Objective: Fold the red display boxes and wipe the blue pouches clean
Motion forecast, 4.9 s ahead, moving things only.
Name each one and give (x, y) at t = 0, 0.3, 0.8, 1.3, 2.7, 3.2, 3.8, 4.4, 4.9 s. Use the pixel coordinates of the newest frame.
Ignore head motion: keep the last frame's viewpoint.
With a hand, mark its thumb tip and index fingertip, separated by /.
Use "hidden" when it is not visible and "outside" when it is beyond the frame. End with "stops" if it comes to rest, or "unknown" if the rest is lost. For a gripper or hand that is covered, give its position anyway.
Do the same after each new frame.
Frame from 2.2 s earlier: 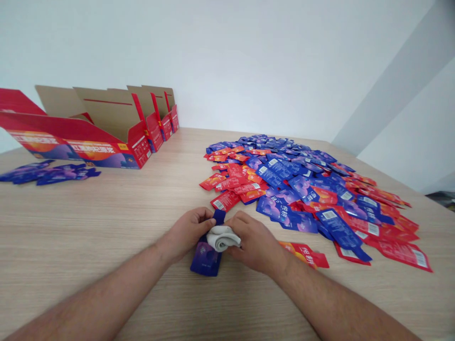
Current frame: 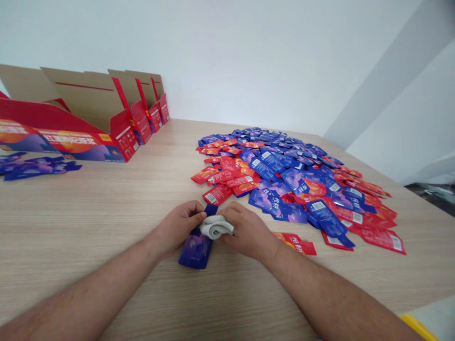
rolled white cloth: (216, 227) (214, 232) (209, 243) (217, 225) (208, 250) (213, 232) (218, 223) (223, 218) (230, 207)
blue pouch: (198, 243) (196, 246) (193, 246) (198, 239) (205, 226) (203, 221) (204, 230) (203, 241) (205, 243)
left hand: (211, 214)/(204, 219) (211, 215)/(205, 220) (211, 214)/(205, 219) (210, 212)/(204, 218) (206, 212)/(203, 215) (204, 208)/(200, 212) (205, 209)/(200, 211) (209, 214)/(208, 218) (209, 219)/(215, 222)
right hand: (220, 236)/(215, 224) (218, 240)/(214, 228) (216, 244)/(212, 231) (219, 235)/(214, 224) (217, 247)/(210, 235) (215, 243)/(212, 232) (219, 235)/(215, 226) (222, 225)/(220, 218) (224, 216)/(226, 210)

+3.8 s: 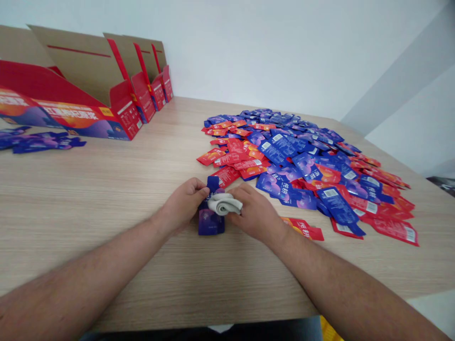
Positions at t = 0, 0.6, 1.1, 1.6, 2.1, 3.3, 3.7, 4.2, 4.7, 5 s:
rolled white cloth: (225, 205) (229, 199) (238, 189) (212, 229) (216, 221) (235, 198) (236, 193) (229, 204) (219, 223) (214, 236)
blue pouch: (210, 210) (209, 220) (211, 222) (208, 209) (209, 204) (211, 211) (222, 210) (219, 217) (216, 205) (215, 205)
left hand: (212, 190)/(207, 192) (216, 195)/(214, 199) (216, 200)/(221, 203) (212, 193)/(214, 192) (210, 190)/(212, 189) (211, 184)/(214, 194) (220, 198)/(225, 200) (218, 195)/(211, 198) (214, 193)/(211, 198) (212, 194)/(210, 198)
right hand: (225, 216)/(221, 207) (228, 207)/(227, 199) (231, 198)/(234, 192) (220, 228)/(216, 216) (217, 227)/(214, 217) (223, 202)/(226, 193) (227, 200)/(231, 193) (227, 208)/(230, 201) (224, 227)/(220, 219) (221, 232)/(217, 223)

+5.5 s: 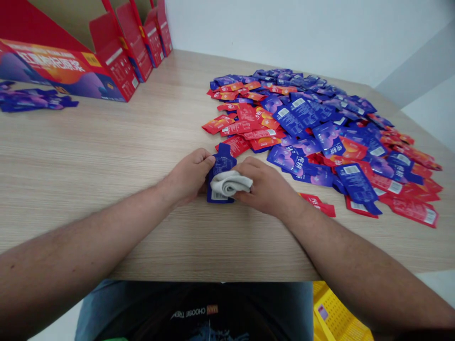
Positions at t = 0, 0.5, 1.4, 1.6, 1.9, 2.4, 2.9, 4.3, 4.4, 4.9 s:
rolled white cloth: (230, 184) (226, 200) (231, 180) (221, 196) (224, 191) (243, 166) (244, 161) (225, 199) (235, 177) (240, 171)
blue pouch: (221, 171) (220, 174) (219, 170) (222, 170) (224, 173) (221, 193) (224, 191) (220, 164) (222, 163) (225, 191)
left hand: (217, 160)/(215, 164) (214, 159)/(213, 162) (214, 159)/(212, 162) (216, 160)/(213, 164) (220, 163)/(216, 168) (228, 169)/(219, 174) (228, 167)/(217, 173) (210, 152)/(206, 155) (215, 155)/(209, 160) (227, 168)/(220, 175)
right hand: (230, 196)/(225, 187) (230, 199)/(227, 190) (228, 191)/(228, 181) (226, 201)/(222, 190) (228, 195)/(225, 183) (234, 168)/(238, 161) (234, 171)/(236, 164) (231, 199)/(226, 189) (231, 185)/(231, 176) (233, 172)/(237, 163)

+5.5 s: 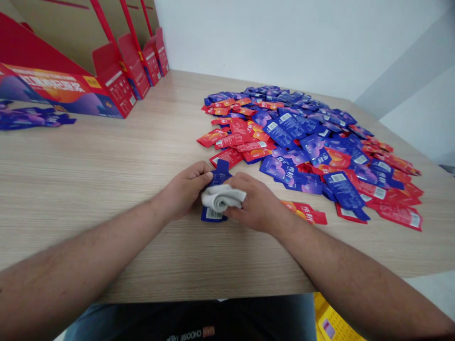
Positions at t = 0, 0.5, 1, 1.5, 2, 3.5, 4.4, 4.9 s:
rolled white cloth: (223, 199) (231, 190) (228, 195) (222, 197) (211, 214) (226, 193) (242, 170) (238, 174)
blue pouch: (217, 187) (171, 155) outside hidden hidden hidden hidden hidden
blue pouch: (278, 170) (278, 170) (278, 170) (278, 170) (278, 170) (217, 173) (220, 190) (212, 199)
left hand: (215, 176)/(209, 180) (161, 141)/(158, 151) outside (89, 139)/(95, 139) (252, 161)/(254, 162) (214, 170)/(209, 173) (221, 178)/(211, 180) (218, 183)/(211, 186)
right hand: (219, 208)/(219, 198) (229, 191)/(227, 188) (226, 198)/(222, 195) (227, 204)/(220, 199) (216, 221)/(213, 210) (230, 198)/(223, 185) (233, 179)/(236, 174) (231, 178)/(235, 172)

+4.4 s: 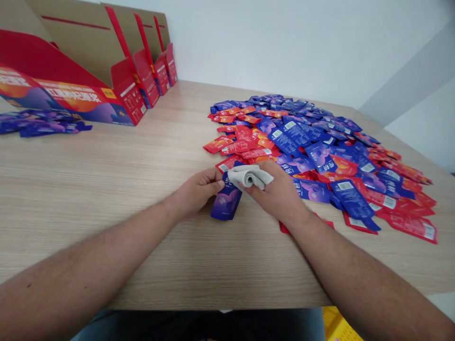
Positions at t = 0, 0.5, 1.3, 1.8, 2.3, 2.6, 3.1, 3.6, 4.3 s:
rolled white cloth: (250, 177) (245, 181) (242, 184) (248, 175) (240, 185) (241, 184) (239, 189) (247, 176) (237, 192)
blue pouch: (227, 197) (219, 205) (217, 207) (218, 203) (217, 206) (217, 206) (215, 208) (217, 203) (215, 209)

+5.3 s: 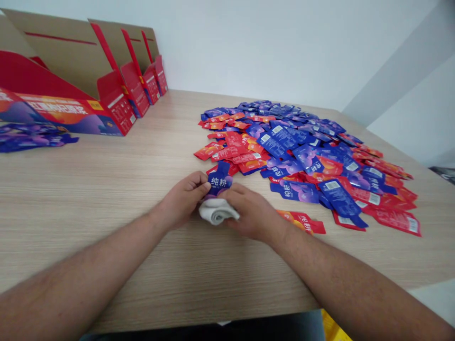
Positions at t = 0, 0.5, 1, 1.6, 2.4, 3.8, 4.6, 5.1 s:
rolled white cloth: (218, 212) (222, 206) (227, 197) (236, 184) (211, 224) (229, 192) (229, 196) (214, 212)
blue pouch: (215, 188) (213, 190) (211, 189) (214, 198) (214, 192) (213, 201) (212, 212) (214, 192)
left hand: (215, 185)/(205, 189) (213, 183)/(205, 186) (210, 180)/(202, 183) (214, 186)/(206, 190) (214, 186)/(206, 189) (215, 189)/(208, 193) (220, 195)/(214, 199) (214, 187)/(207, 191)
right hand: (224, 216)/(217, 206) (224, 214)/(218, 204) (226, 207)/(222, 198) (228, 193)/(231, 185) (219, 223)/(216, 211) (223, 199)/(227, 190) (223, 198)/(226, 190) (218, 219)/(216, 206)

